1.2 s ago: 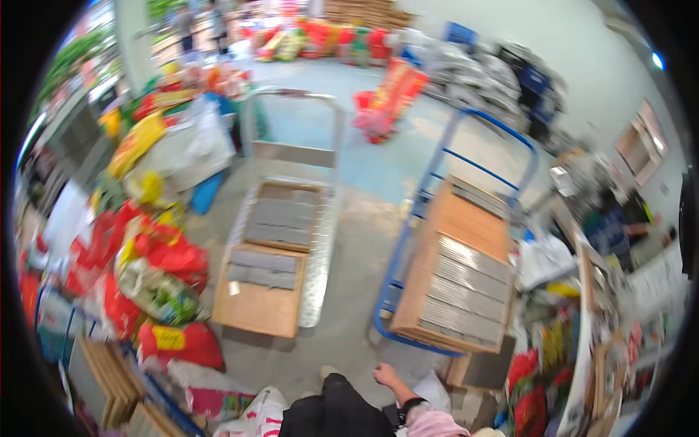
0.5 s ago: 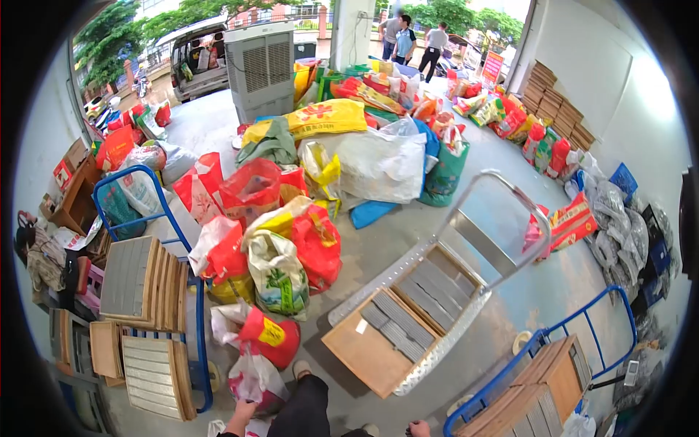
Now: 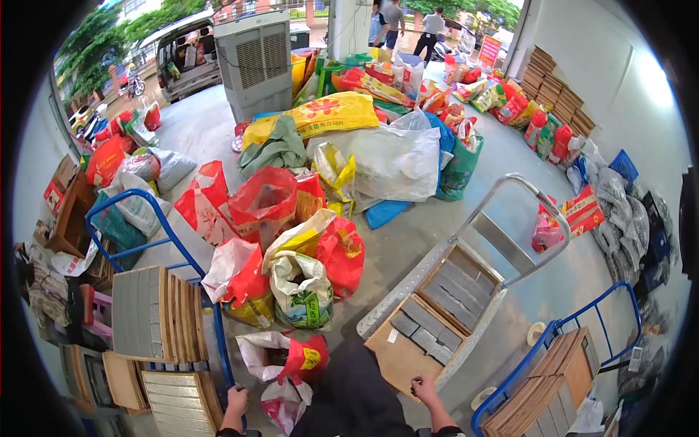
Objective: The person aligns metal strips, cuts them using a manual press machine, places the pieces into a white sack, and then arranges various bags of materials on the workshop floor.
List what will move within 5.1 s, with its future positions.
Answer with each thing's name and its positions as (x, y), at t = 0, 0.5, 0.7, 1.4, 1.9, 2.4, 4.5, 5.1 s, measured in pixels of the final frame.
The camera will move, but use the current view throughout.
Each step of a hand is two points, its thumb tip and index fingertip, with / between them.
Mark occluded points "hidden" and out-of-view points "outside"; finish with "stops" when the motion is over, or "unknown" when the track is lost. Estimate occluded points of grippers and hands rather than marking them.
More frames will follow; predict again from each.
empty yellow and red woven sack: (374, 87) (374, 87) (374, 87) (374, 87) (374, 87) (374, 87) (362, 83) (351, 67)
left hand: (247, 388)/(247, 387) (249, 394)/(251, 394) (251, 377)/(252, 379) (321, 222)/(315, 225) (350, 195)/(343, 199) (370, 153)/(365, 156) (415, 136)/(410, 141) (406, 178)/(401, 185)
right hand: (412, 379)/(412, 378) (415, 357)/(416, 357) (416, 332)/(416, 333) (430, 223)/(430, 226) (445, 199)/(445, 203) (447, 160)/(448, 163) (396, 79)/(398, 77) (376, 72)/(375, 72)

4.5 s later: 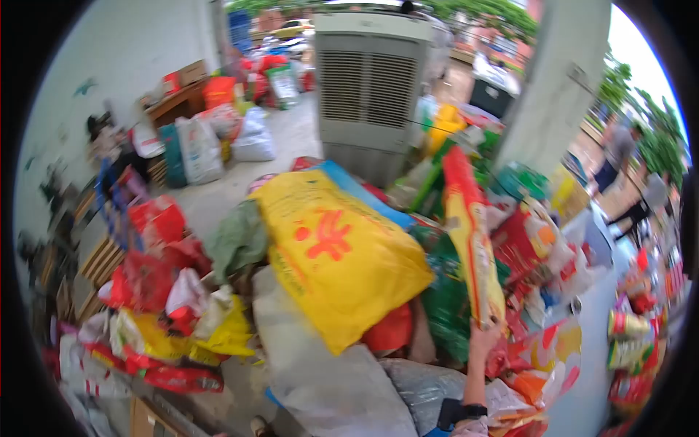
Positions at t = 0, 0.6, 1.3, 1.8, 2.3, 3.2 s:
empty yellow and red woven sack: (472, 235) (371, 213) (189, 295) (109, 272) (60, 276) (56, 327)
left hand: outside/(231, 435) (149, 418)/(151, 414) outside (61, 361)/(64, 360) unknown
right hand: (477, 316)/(491, 313) (175, 329)/(199, 322) (106, 307)/(114, 302) (59, 329)/(61, 327) (35, 288)/(37, 288) unknown

